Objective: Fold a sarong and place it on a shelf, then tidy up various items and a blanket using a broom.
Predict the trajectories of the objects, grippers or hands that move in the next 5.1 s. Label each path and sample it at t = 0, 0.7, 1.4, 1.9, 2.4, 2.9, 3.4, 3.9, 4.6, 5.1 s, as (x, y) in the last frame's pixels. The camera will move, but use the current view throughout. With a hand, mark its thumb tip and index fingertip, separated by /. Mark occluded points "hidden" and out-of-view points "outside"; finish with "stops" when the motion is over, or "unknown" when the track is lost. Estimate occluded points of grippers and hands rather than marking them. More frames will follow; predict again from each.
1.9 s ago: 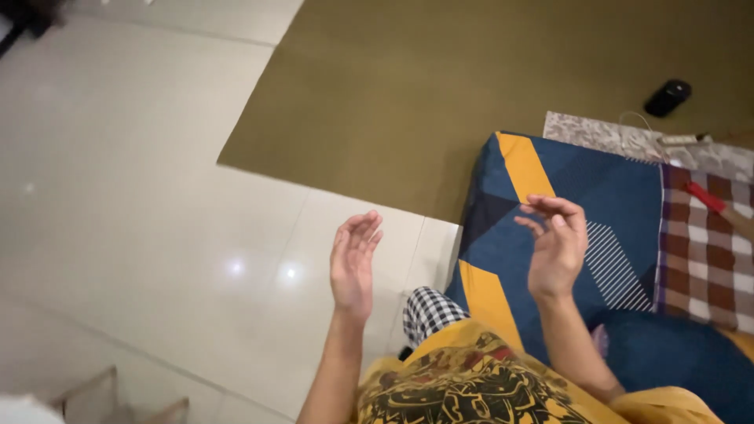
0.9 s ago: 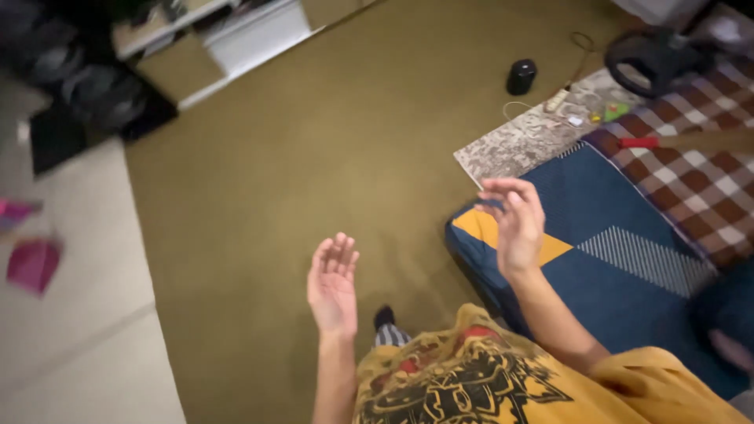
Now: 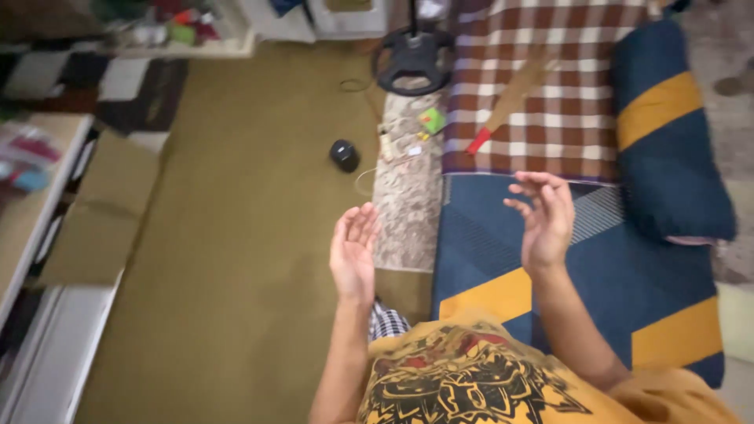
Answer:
stick broom with red handle: (515, 92) (515, 92) (510, 99) (530, 88) (561, 119) (600, 391) outside outside outside outside
left hand: (340, 224)/(357, 209) (419, 51)/(430, 56) (453, 95)/(459, 101) (474, 84)/(480, 88) (508, 134)/(527, 133) (513, 380)/(541, 395) outside outside outside outside
right hand: (549, 187)/(536, 176) (505, 102)/(505, 100) (471, 149)/(486, 147) (478, 148)/(484, 154) (457, 210)/(469, 221) (403, 400)/(418, 421) outside outside outside outside

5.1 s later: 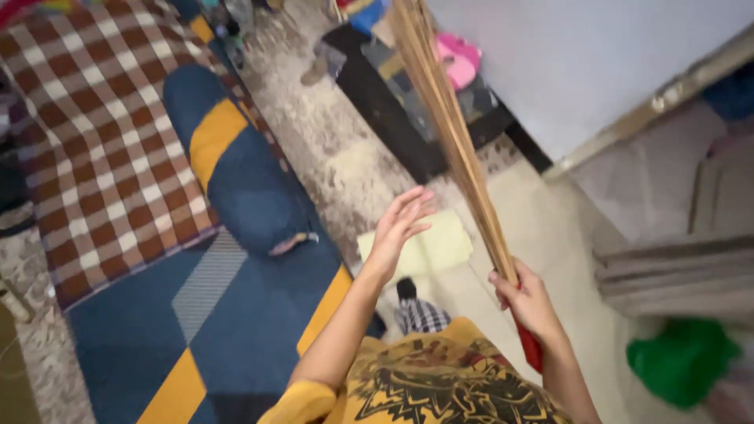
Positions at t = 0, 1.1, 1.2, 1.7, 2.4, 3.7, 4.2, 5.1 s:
stick broom with red handle: (465, 171) outside outside outside outside outside outside outside
left hand: (414, 204)/(421, 188) outside outside outside outside outside outside outside
right hand: (491, 274)/(492, 273) (394, 2)/(392, 9) outside outside outside outside outside (313, 3)/(322, 12)

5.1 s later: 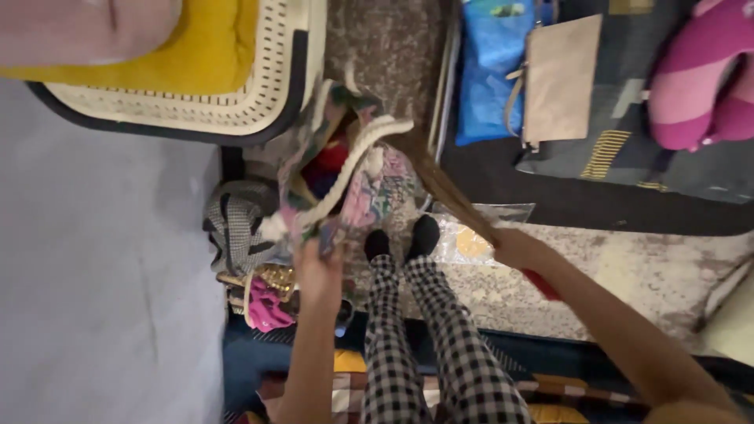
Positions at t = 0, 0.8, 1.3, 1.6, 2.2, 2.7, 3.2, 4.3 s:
stick broom with red handle: (445, 191) (580, 232) (561, 268) (587, 319) (557, 324) (504, 352) (648, 371) (746, 151)
patterned tote bag with rope handles: (342, 171) (385, 34) stops
clear plastic bag with tan item: (474, 239) (474, 239) (474, 239) (474, 239) (479, 229) (569, 205) (605, 231) (558, 86)
left hand: (328, 242)/(328, 224) (387, 97)/(384, 87) (449, 198)/(447, 189) (458, 225)/(456, 215) (460, 219)/(468, 201) (517, 212)/(522, 194) (535, 223)/(539, 204) (507, 93)/(497, 86)
right hand: (499, 253)/(494, 228) (605, 338)/(605, 330) (529, 388)/(542, 357) (521, 404)/(545, 380) (505, 384)/(516, 369) (476, 411)/(482, 394) (586, 406)/(592, 398) (628, 173)/(632, 173)

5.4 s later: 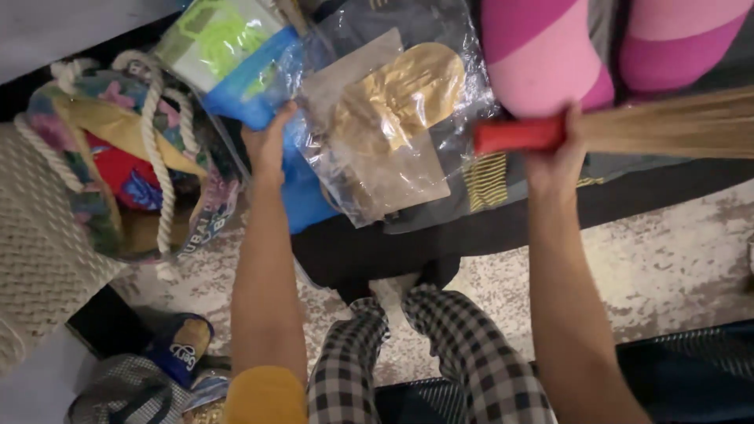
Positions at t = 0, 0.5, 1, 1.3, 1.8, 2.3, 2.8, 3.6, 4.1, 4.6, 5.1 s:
stick broom with red handle: (672, 127) outside outside outside outside (723, 280) outside outside (560, 173) (724, 175) (731, 271)
clear plastic bag with tan item: (395, 106) (436, 206) (669, 423) (733, 402) (686, 409) stops
blue bag with packaged items: (262, 94) (338, 128) (593, 276) (657, 299) (625, 260) stops
pink bear neck pillow: (601, 41) (572, 63) (728, 288) outside (666, 328) stops
beige clutch purse with strap: (379, 141) (379, 141) (379, 141) (379, 141) (608, 189) (624, 224) (632, 206) stops
gray patchwork pillow: (565, 159) (565, 159) (565, 159) (565, 159) (565, 159) (565, 159) (514, 102) (728, 367) (660, 334) stops
left hand: (294, 105)/(278, 99) (358, 175)/(338, 153) (593, 321)/(574, 288) (625, 332)/(603, 307) (509, 199)/(505, 168) (523, 212)/(527, 200) (469, 120)/(465, 127) outside (493, 257)/(493, 246) (424, 233)/(432, 226) (543, 269)/(541, 264)
right hand: (579, 105)/(563, 92) (573, 181)/(593, 181) outside outside (628, 343)/(633, 341) (610, 328)/(613, 325) (624, 348)/(631, 343) outside (554, 328)/(562, 309) (630, 233)/(662, 219) (645, 333)/(686, 329)

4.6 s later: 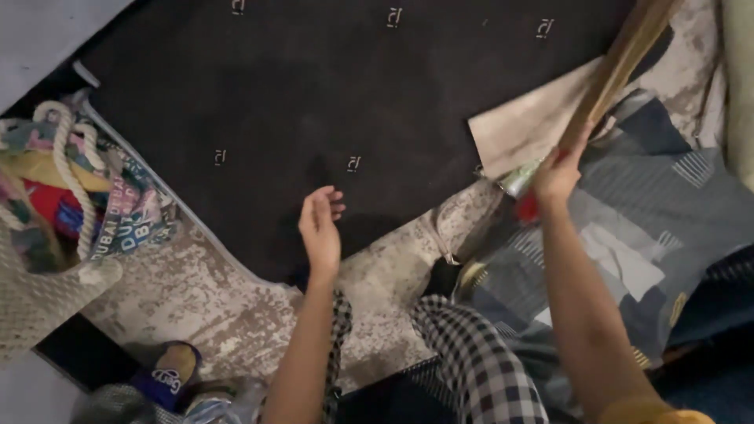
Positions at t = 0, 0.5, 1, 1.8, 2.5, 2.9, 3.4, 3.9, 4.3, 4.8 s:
stick broom with red handle: (613, 71) (691, 165) (707, 300) outside outside (663, 137) outside outside (706, 219) (706, 219)
clear plastic bag with tan item: (627, 311) (627, 311) (627, 311) (627, 311) (627, 311) (627, 311) (627, 311) (627, 311) (627, 311) (700, 365)
blue bag with packaged items: (518, 179) (518, 179) (518, 179) (518, 179) (518, 179) (518, 179) (518, 179) (518, 179) (570, 202) (606, 241)
gray patchwork pillow: (619, 241) (619, 241) (555, 242) (615, 309) (439, 58) (360, 55) stops
left hand: (322, 196)/(334, 191) (435, 200)/(442, 199) (549, 271)/(544, 270) (469, 268)/(459, 262) outside (340, 111)/(338, 70) (537, 254)/(544, 235) (509, 217)/(489, 203) (538, 204)/(524, 192) (574, 255)/(552, 224)
right hand: (548, 156)/(574, 133) (590, 252)/(630, 237) (580, 344)/(584, 343) outside (614, 250)/(621, 234) (468, 280)/(470, 283) (653, 328)/(674, 320) (635, 261)/(668, 251) (556, 286)/(587, 264) (709, 363)/(702, 355)

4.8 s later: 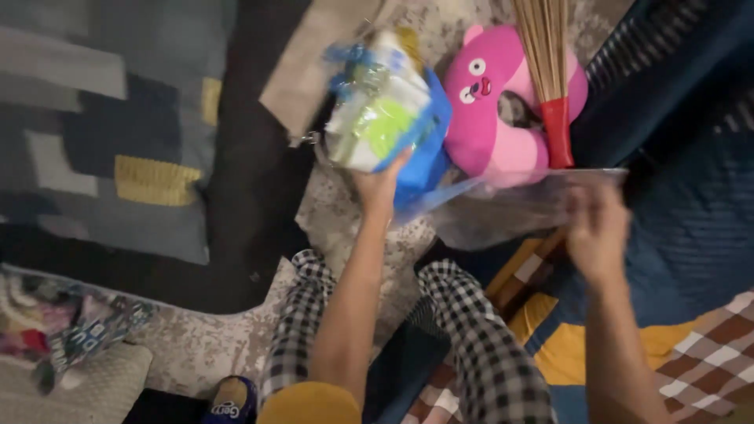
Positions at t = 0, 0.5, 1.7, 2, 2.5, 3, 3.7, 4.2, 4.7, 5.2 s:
clear plastic bag with tan item: (512, 210) (386, 148) (87, 194) (83, 197) hidden hidden hidden hidden hidden hidden
blue bag with packaged items: (398, 127) (95, 375) outside (39, 265) (71, 269) stops
beige clutch purse with strap: (312, 65) (312, 65) (312, 65) (312, 65) (312, 65) (357, 64) (289, 197) outside outside outside
left hand: (409, 150)/(379, 131) (262, 295)/(230, 272) (13, 317)/outside (57, 258)/(23, 260) (273, 189)/(268, 174) (350, 118)/(318, 85) (309, 263)/(310, 232) outside/(10, 389) (13, 366)/(14, 345) (148, 238)/(136, 214)
right hand: (580, 186)/(573, 180) (519, 150)/(525, 120) (149, 225)/(150, 217) (151, 232)/(157, 216) (342, 165)/(349, 150) (423, 144)/(421, 139) (380, 137)/(372, 138) (183, 251)/(196, 258) (60, 232)/(68, 243) (266, 173)/(271, 159)

